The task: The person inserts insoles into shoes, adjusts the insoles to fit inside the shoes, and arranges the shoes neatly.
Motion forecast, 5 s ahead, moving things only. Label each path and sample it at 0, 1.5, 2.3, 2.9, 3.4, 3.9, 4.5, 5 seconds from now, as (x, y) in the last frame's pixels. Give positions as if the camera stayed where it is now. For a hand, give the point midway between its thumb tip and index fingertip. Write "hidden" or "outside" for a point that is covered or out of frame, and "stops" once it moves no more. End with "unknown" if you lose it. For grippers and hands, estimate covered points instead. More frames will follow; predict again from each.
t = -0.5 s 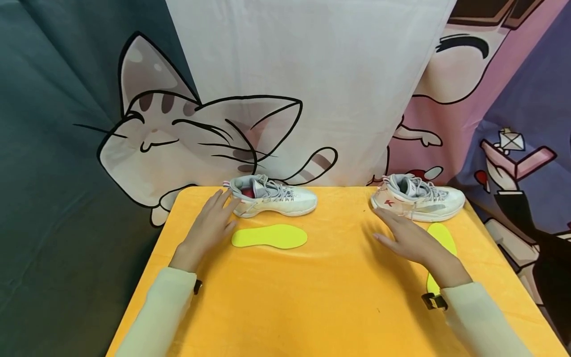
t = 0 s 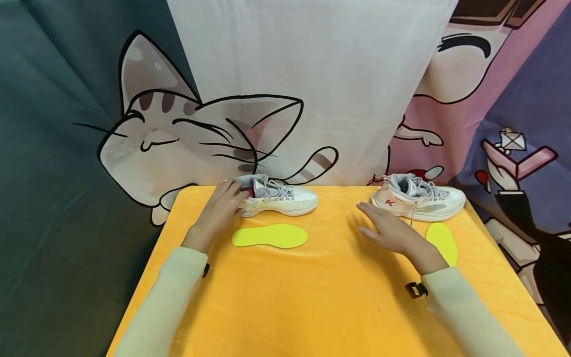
white sneaker with red lining: (272, 198) (277, 198) (299, 214) (312, 229) (316, 234) stops
left hand: (245, 202) (251, 200) (280, 217) (297, 236) (305, 244) (286, 205) (294, 214) (295, 220)
right hand: (359, 218) (336, 214) (321, 217) (327, 228) (331, 233) (338, 237) (331, 254) (327, 252)

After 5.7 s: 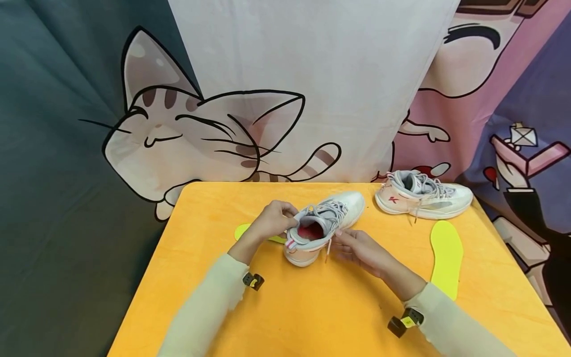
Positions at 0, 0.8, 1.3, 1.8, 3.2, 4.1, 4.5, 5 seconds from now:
left hand: (298, 222) (314, 236) (317, 239) (314, 236) (329, 217) (331, 199) (328, 194) (326, 193)
right hand: (332, 234) (342, 229) (345, 230) (346, 226) (343, 231) stops

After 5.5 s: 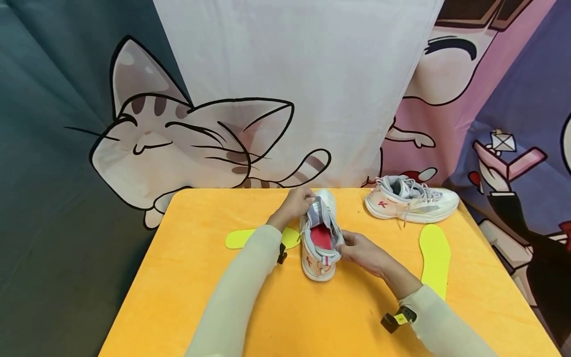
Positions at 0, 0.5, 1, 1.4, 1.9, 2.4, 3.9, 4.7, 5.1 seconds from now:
left hand: (315, 200) (320, 200) (335, 209) (334, 205) (333, 202) (331, 204) (311, 207) (313, 226) (312, 228)

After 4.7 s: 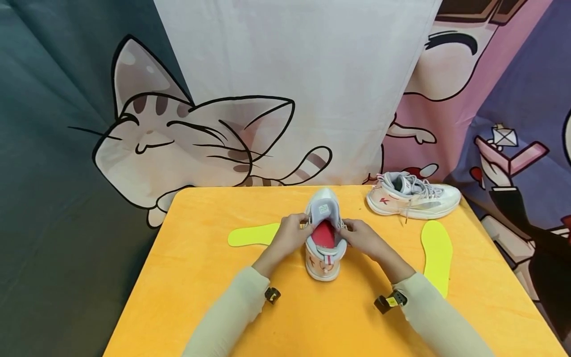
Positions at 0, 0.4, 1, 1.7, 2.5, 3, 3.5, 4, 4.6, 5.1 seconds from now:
yellow insole: (259, 235) (259, 235) (259, 235) (259, 235) (264, 236) (263, 237) (263, 237) (260, 219) (271, 217) (285, 211)
left hand: (315, 224) (314, 225) (309, 222) (265, 220) (260, 229) (259, 231) (256, 233) (253, 220) (261, 218) (274, 216)
right hand: (336, 227) (340, 228) (339, 228) (343, 228) (356, 237) (355, 238) (360, 236) (363, 230) (362, 220) (351, 215)

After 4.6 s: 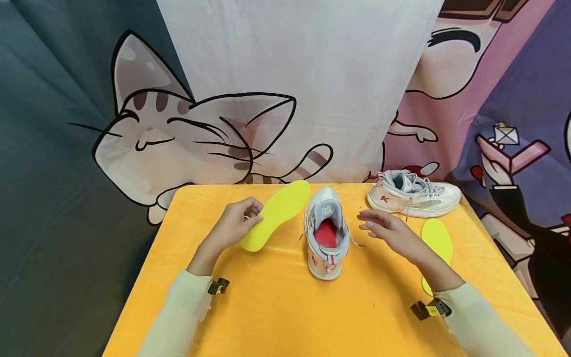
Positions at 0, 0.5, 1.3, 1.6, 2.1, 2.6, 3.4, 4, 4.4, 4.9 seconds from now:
yellow insole: (276, 214) (290, 208) (315, 196) (317, 193) (321, 194) (323, 198) (325, 207) (331, 203) (328, 201) (334, 197)
left hand: (262, 216) (275, 214) (300, 208) (305, 208) (308, 203) (296, 169) (302, 177) (304, 183) (308, 188) (307, 191)
right hand: (363, 218) (352, 213) (328, 221) (324, 224) (328, 226) (334, 230) (340, 233) (331, 203) (324, 200) (329, 199)

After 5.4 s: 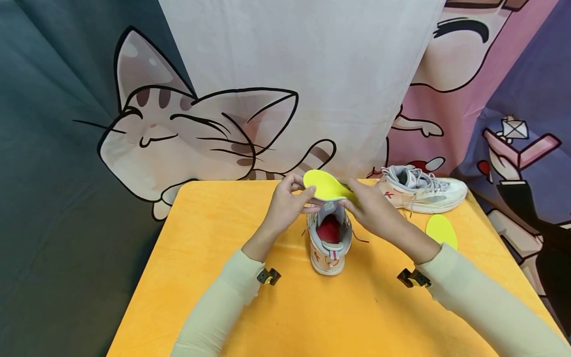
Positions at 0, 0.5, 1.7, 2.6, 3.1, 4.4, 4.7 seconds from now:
white sneaker with red lining: (329, 231) (329, 231) (325, 222) (310, 228) stops
yellow insole: (339, 190) (353, 186) (368, 202) (360, 215) (364, 217) (359, 219) (358, 219)
left hand: (312, 187) (306, 182) (313, 204) (301, 210) (286, 198) (278, 199) (273, 204)
right hand: (337, 191) (353, 189) (368, 205) (362, 215) (364, 217) (360, 220) (358, 219)

